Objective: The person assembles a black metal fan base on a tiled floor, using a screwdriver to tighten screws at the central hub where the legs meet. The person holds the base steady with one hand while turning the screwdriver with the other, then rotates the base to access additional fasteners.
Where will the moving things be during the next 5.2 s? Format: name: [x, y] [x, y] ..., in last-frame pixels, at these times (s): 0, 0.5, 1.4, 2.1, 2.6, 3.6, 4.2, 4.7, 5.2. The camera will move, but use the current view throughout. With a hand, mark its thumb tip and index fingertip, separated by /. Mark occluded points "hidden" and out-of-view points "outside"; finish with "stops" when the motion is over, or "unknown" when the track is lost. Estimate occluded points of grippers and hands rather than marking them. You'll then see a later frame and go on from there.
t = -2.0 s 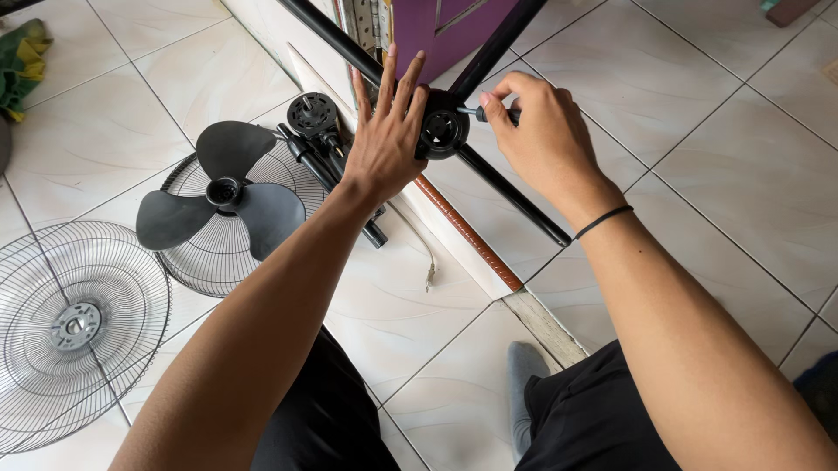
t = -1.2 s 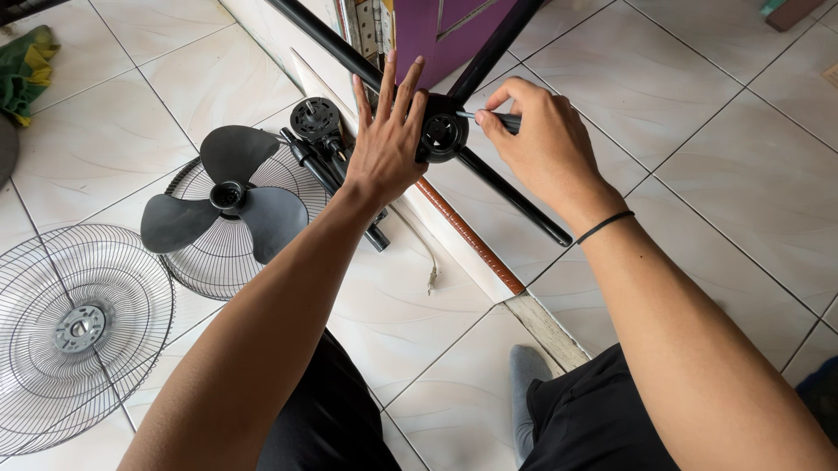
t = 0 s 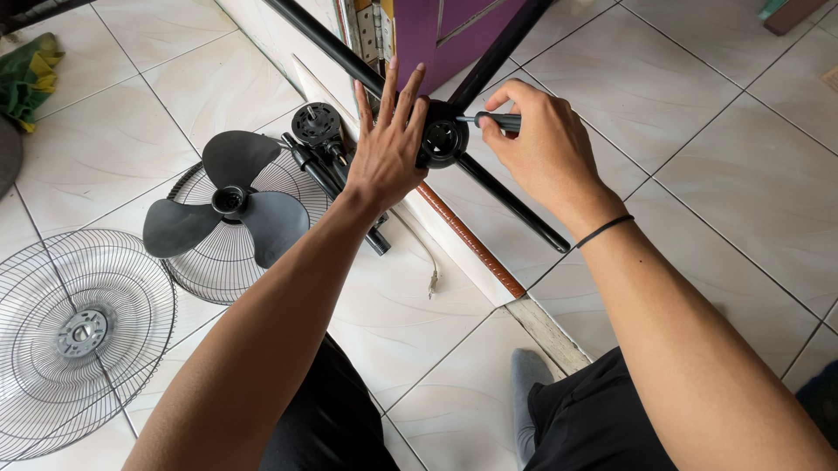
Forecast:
right hand: [483, 122]/[495, 118] [485, 121]/[491, 118] [484, 131]/[496, 139] [477, 108]/[484, 114] [480, 121]/[498, 110] [484, 114]/[493, 119] stops

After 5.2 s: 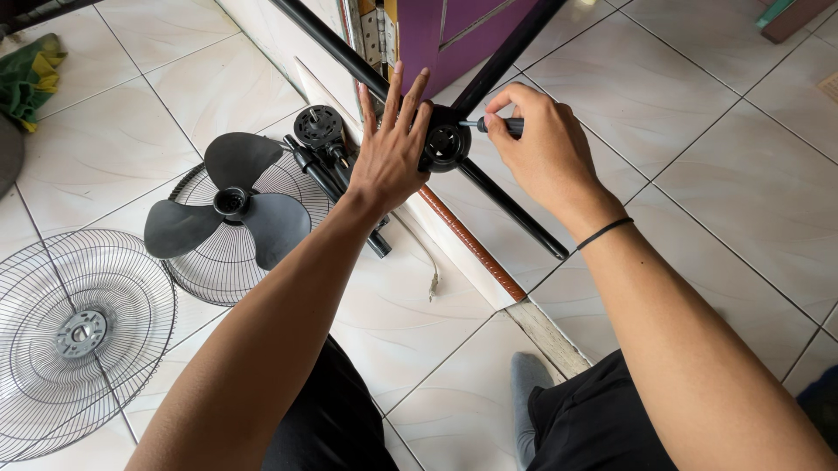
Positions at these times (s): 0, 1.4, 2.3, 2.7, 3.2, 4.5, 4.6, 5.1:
right hand: [489, 120]/[495, 121] [488, 128]/[500, 137] [488, 112]/[496, 121] [486, 129]/[495, 120] [491, 126]/[497, 122] [487, 131]/[496, 123] [489, 116]/[498, 125] [487, 130]/[498, 134]

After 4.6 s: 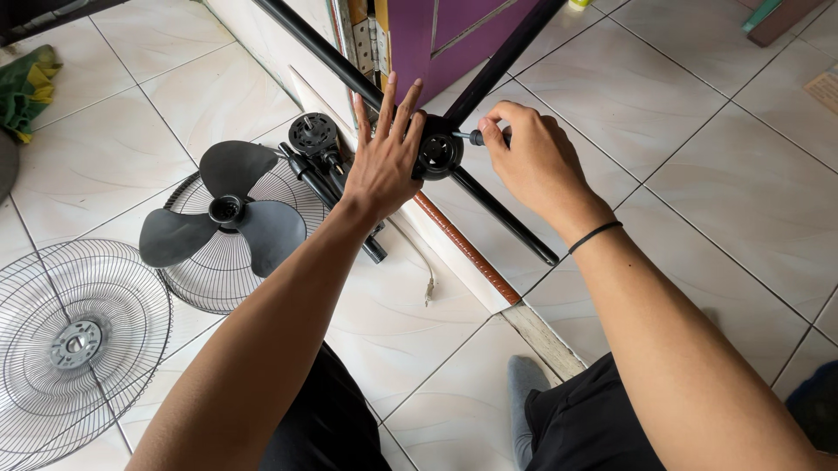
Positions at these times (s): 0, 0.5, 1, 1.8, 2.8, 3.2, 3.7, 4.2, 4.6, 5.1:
right hand: [480, 123]/[490, 131] [478, 136]/[489, 139] [476, 137]/[485, 126] [480, 134]/[486, 134] [476, 146]/[487, 139] [481, 135]/[489, 139] [475, 143]/[489, 136] [483, 136]/[488, 134] [478, 143]/[486, 138] [478, 155]/[481, 143]

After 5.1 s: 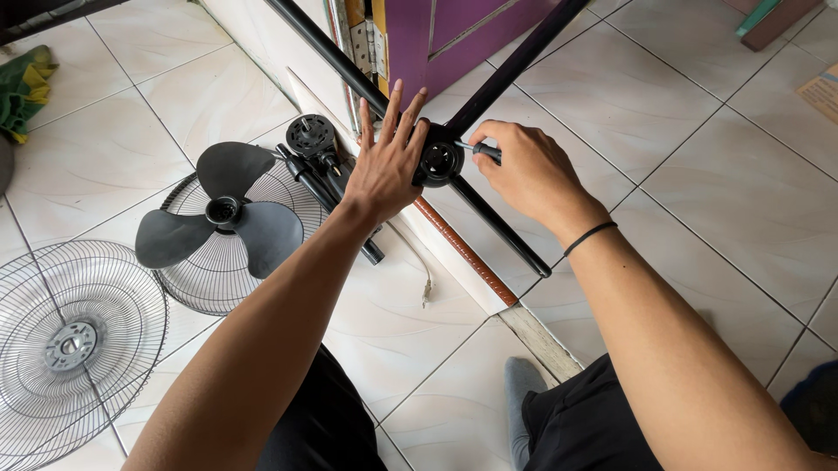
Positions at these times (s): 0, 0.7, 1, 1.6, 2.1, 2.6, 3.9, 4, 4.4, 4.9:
left hand: [405, 187]/[421, 122] [408, 185]/[422, 122] [404, 184]/[422, 123] [407, 183]/[422, 122] [407, 189]/[424, 125] [409, 181]/[424, 121] [416, 192]/[426, 121] stops
right hand: [475, 157]/[478, 146] [473, 153]/[478, 133] [472, 149]/[480, 126] [475, 153]/[484, 135] [480, 126]/[486, 133] [476, 143]/[485, 134] [476, 126]/[486, 135] [463, 135]/[467, 127] [470, 133]/[487, 143] [470, 131]/[491, 145]

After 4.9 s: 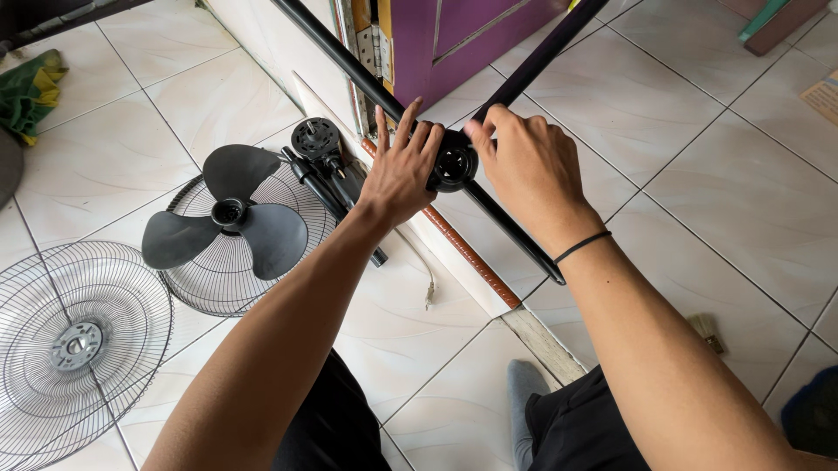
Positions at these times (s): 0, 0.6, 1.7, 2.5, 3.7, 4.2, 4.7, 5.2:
black cross-shaped fan base: [450, 164] [450, 165] [454, 167] [462, 169] [475, 155] [468, 229] [476, 235] [473, 198]
black-handled screwdriver: [494, 141] [493, 146] [495, 144] [502, 162] [543, 169] [544, 220] [547, 219] [546, 125]
left hand: [426, 191]/[437, 124] [423, 196]/[435, 128] [432, 195]/[441, 133] [430, 193]/[450, 131] [480, 208]/[448, 124] [452, 220]/[505, 176] [446, 238]/[479, 201] [451, 221]/[466, 161]
right hand: [475, 134]/[496, 147] [484, 136]/[499, 141] [494, 140]/[499, 139] [507, 169]/[521, 179] [537, 185]/[565, 171] [539, 233]/[548, 212] [545, 232]/[555, 211] [542, 129]/[549, 133]

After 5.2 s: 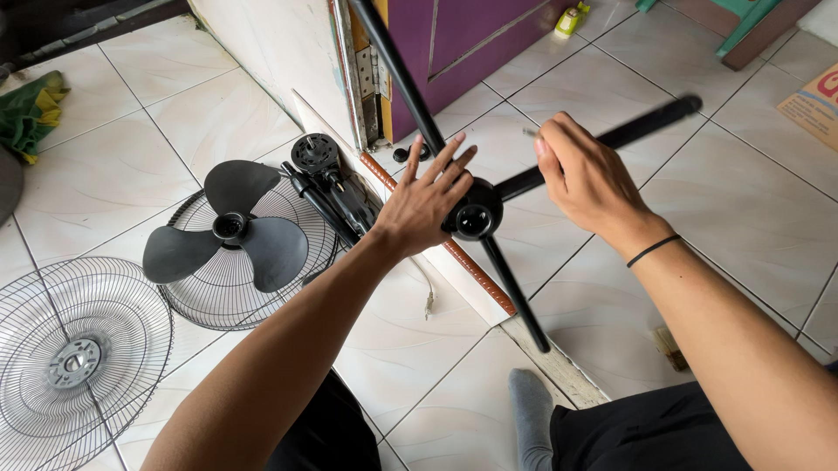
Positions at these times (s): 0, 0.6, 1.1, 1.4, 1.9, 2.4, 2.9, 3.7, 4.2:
black cross-shaped fan base: [473, 213] [487, 175] [491, 179] [491, 181] [489, 184] [487, 183] [482, 182] stops
black-handled screwdriver: [545, 144] [532, 163] [536, 175] [534, 177] [532, 174] [534, 173] [531, 182] [531, 187] [531, 176]
left hand: [450, 235]/[466, 177] [473, 215]/[461, 140] [467, 211]/[473, 142] [464, 209]/[473, 144] [462, 212]/[475, 150] [460, 213]/[472, 147] [456, 210]/[467, 145] [455, 203]/[472, 146] [453, 209]/[466, 144]
right hand: [542, 148]/[547, 151] [526, 171]/[521, 156] [536, 182]/[530, 169] [533, 178]/[529, 186] [530, 174]/[526, 185] [531, 173]/[525, 184] [530, 174]/[522, 176] [524, 175]/[521, 178] [521, 182]/[517, 181]

